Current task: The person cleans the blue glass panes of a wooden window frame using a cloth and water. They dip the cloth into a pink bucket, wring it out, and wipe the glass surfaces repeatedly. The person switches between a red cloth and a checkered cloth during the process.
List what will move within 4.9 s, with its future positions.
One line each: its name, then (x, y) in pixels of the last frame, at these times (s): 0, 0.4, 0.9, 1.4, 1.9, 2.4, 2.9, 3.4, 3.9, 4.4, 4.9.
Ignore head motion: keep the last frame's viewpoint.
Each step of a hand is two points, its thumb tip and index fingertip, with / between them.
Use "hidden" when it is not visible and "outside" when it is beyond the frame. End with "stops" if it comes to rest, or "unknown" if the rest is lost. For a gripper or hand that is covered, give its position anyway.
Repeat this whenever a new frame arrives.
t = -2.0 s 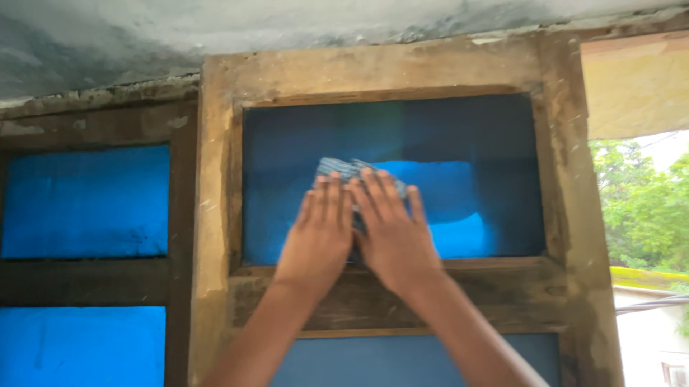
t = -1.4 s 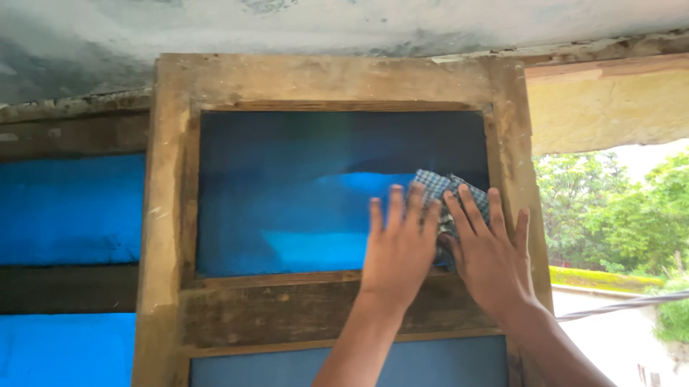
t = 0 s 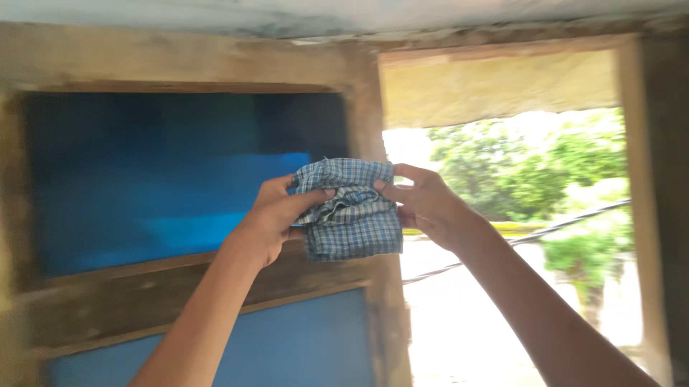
blue checkered cloth: (348, 209) (438, 198) (487, 202) (565, 262) (680, 367) outside outside outside outside outside outside
left hand: (331, 193)/(331, 187) (428, 182)/(421, 173) (492, 183)/(469, 174) (572, 240)/(537, 229) outside/(648, 337) outside outside outside outside outside outside
right hand: (378, 186)/(371, 177) (477, 176)/(467, 170) (535, 182)/(511, 172) (620, 234)/(585, 227) outside outside outside outside outside outside outside

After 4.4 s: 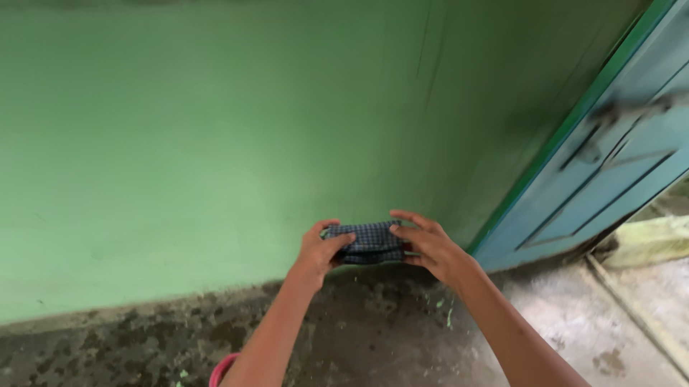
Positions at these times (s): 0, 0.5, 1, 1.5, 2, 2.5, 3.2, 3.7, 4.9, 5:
blue checkered cloth: (366, 242) (385, 333) (387, 349) (386, 372) (375, 377) (368, 378) stops
dark red cloth: hidden (235, 385) (235, 385) (235, 385) (235, 385) (235, 385) (235, 385) (235, 385) (218, 381) (220, 382)
left hand: (354, 236)/(340, 223) (380, 321)/(367, 330) (381, 347)/(377, 343) (377, 375)/(372, 364) outside/(379, 375) (326, 374)/(325, 348) outside outside (213, 378)/(225, 374) (215, 373)/(229, 373)
right hand: (392, 230)/(390, 216) (409, 314)/(399, 335) (399, 345)/(399, 346) (403, 378)/(405, 367) outside/(383, 378) (342, 350)/(339, 337) outside outside/(238, 379) (204, 380)/(211, 381) (209, 384)/(216, 385)

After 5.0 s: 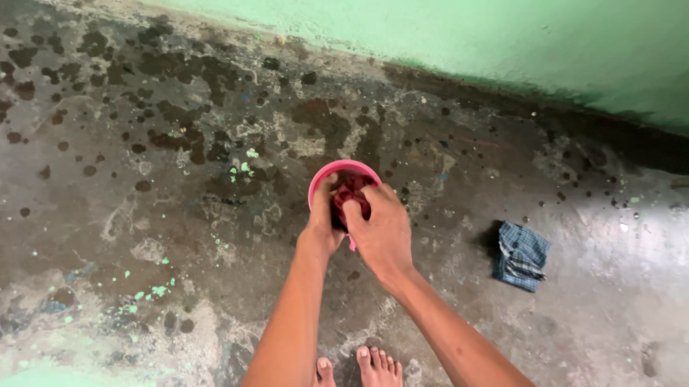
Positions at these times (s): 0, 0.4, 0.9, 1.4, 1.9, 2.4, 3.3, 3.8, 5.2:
dark red cloth: (351, 198) (341, 197) (354, 187) (352, 191) (353, 188) (350, 190) (354, 197) (350, 148) hidden
left hand: (333, 177)/(350, 183) (332, 177)/(340, 182) (349, 172)/(344, 177) (335, 168)/(338, 174) (342, 169)/(340, 177) (332, 161)/(333, 172) (341, 176)/(336, 176) (336, 99)/(326, 104) unknown
right hand: (354, 204)/(359, 207) (354, 180)/(355, 174) (371, 176)/(357, 186) (363, 167)/(349, 185) (359, 176)/(346, 179) (357, 170)/(346, 179) (363, 171)/(353, 178) (376, 102)/(361, 106) unknown

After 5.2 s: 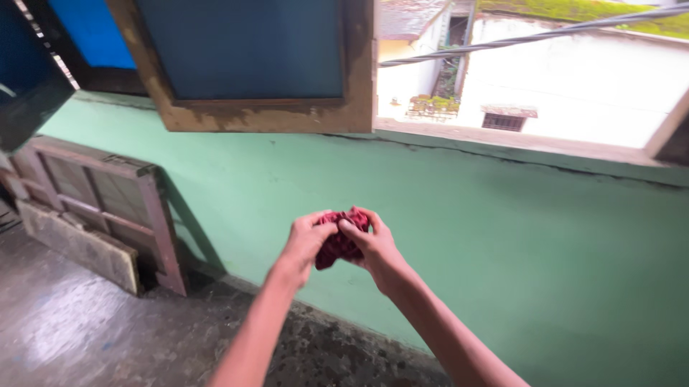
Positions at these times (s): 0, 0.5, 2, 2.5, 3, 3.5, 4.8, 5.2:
dark red cloth: (340, 236) (252, 165) (171, 102) (162, 121) (137, 155) (152, 202) (531, 359) (599, 263)
wooden window shutter with blue panes: (253, 22) (253, 22) outside outside outside outside outside outside
left hand: (337, 223)/(345, 215) (244, 154)/(247, 146) (166, 83)/(169, 83) (160, 103)/(144, 93) (125, 146)/(101, 132) (134, 193)/(101, 174) (508, 306)/(517, 324) (588, 204)/(580, 210)
right hand: (345, 222)/(351, 211) (257, 145)/(263, 140) (171, 86)/(179, 84) (152, 101)/(169, 97) (131, 136)/(144, 128) (138, 183)/(154, 169) (571, 313)/(581, 259) (670, 212)/outside

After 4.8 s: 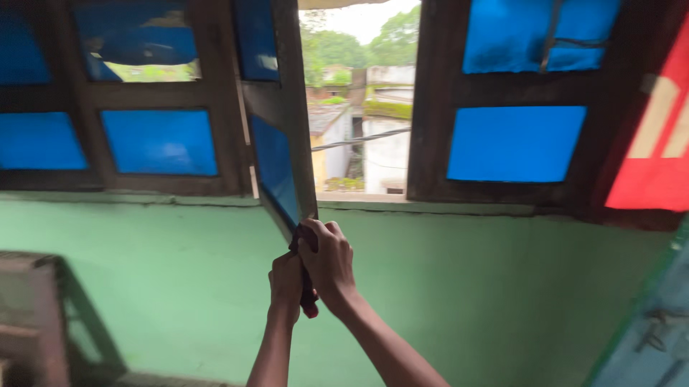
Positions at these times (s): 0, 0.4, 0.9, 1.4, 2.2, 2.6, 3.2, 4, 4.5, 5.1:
dark red cloth: (307, 274) (347, 238) (387, 199) (398, 166) (343, 135) (314, 126) (324, 128) (279, 125) (359, 128) (311, 127)
wooden window shutter with blue panes: (269, 103) (295, 97) (315, 96) (327, 91) (322, 94) stops
left hand: (300, 258)/(312, 271) (343, 215)/(349, 221) (388, 197)/(382, 184) (390, 179)/(395, 167) (332, 145)/(332, 133) (303, 127)/(303, 120) (319, 143)/(314, 120) (272, 141)/(271, 122) (351, 142)/(352, 129) (304, 140)/(305, 132)
right hand: (303, 242)/(306, 223) (350, 208)/(357, 188) (397, 181)/(402, 169) (402, 166)/(408, 155) (355, 132)/(361, 125) (328, 126)/(333, 121) (335, 140)/(333, 123) (286, 137)/(284, 117) (368, 140)/(365, 121) (322, 139)/(318, 124)

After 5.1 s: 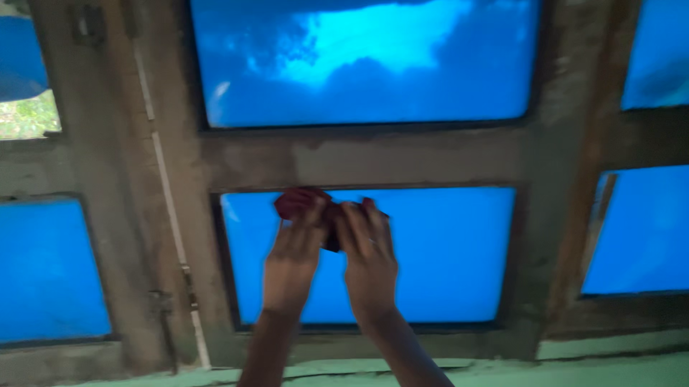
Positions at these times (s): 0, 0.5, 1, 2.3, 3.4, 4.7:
dark red cloth: (328, 218) (256, 225) (274, 305) (284, 308) (430, 253) (270, 211)
left hand: (315, 243)/(318, 228) (243, 258)/(246, 232) (250, 333)/(260, 319) (269, 334)/(276, 313) (418, 266)/(421, 256) (259, 233)/(266, 212)
right hand: (354, 241)/(345, 213) (270, 248)/(259, 227) (290, 328)/(287, 318) (307, 320)/(305, 316) (444, 270)/(439, 252) (297, 226)/(298, 201)

